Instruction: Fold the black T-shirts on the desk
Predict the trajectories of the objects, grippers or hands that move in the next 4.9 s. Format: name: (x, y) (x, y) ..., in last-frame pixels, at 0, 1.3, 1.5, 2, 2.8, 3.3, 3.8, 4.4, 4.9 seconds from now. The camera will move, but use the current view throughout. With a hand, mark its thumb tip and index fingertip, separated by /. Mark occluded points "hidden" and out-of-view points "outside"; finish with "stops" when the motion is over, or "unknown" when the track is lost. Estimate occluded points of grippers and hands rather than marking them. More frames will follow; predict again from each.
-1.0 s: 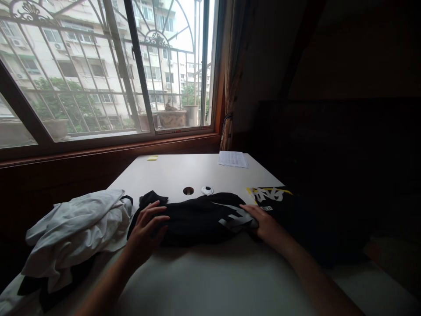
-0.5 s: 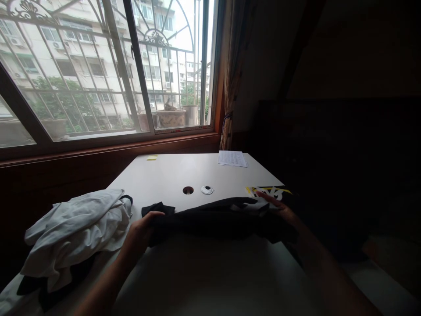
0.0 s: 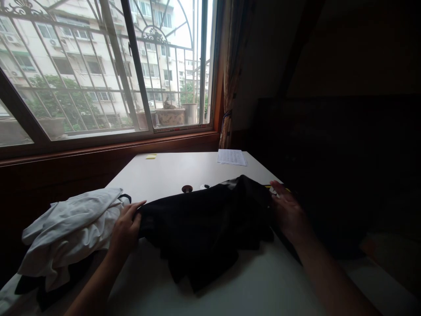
black Nike T-shirt: (205, 226) (192, 226) (196, 226) (201, 226) (206, 220) (204, 221) (200, 227) (204, 228) (199, 233)
left hand: (142, 211)/(146, 202) (128, 205)/(125, 208) (124, 201)/(127, 193) (147, 219)/(157, 206) (185, 267)/(193, 254) (143, 212)/(144, 207) (160, 221)/(163, 215) (179, 255)/(184, 252) (153, 237)/(153, 237)
right hand: (273, 195)/(274, 182) (263, 201)/(257, 197) (266, 201)/(257, 196) (222, 257)/(215, 244) (254, 205)/(249, 203) (269, 200)/(263, 200) (242, 213)/(236, 208) (251, 206)/(245, 203) (259, 207)/(246, 219)

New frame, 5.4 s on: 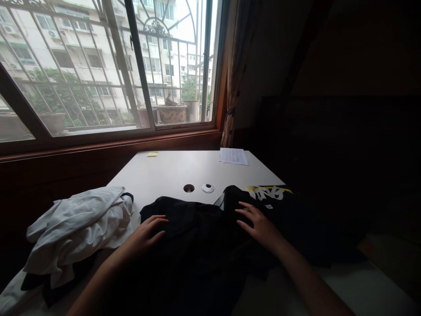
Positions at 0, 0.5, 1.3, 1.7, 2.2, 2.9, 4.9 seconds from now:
black Nike T-shirt: (196, 250) (194, 249) (209, 230) (222, 230) (220, 243) (223, 229) (189, 249)
left hand: (164, 231)/(170, 223) (158, 223)/(159, 209) (137, 170)/(133, 166) (172, 153)/(172, 149) (147, 230)/(148, 220) (168, 253)/(169, 228) (104, 249)/(110, 237)
right hand: (240, 220)/(235, 212) (236, 210)/(233, 208) (270, 182)/(269, 181) (289, 182)/(286, 180) (274, 201)/(268, 194) (191, 246)/(183, 249) unknown

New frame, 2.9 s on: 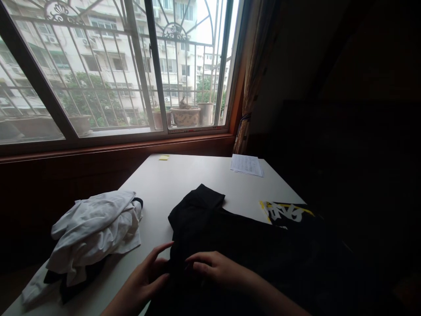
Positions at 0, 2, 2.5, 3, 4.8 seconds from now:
black Nike T-shirt: (230, 255) (193, 269) (203, 257) (215, 244) (204, 265)
left hand: (171, 273)/(174, 243) (112, 260)/(118, 246) unknown

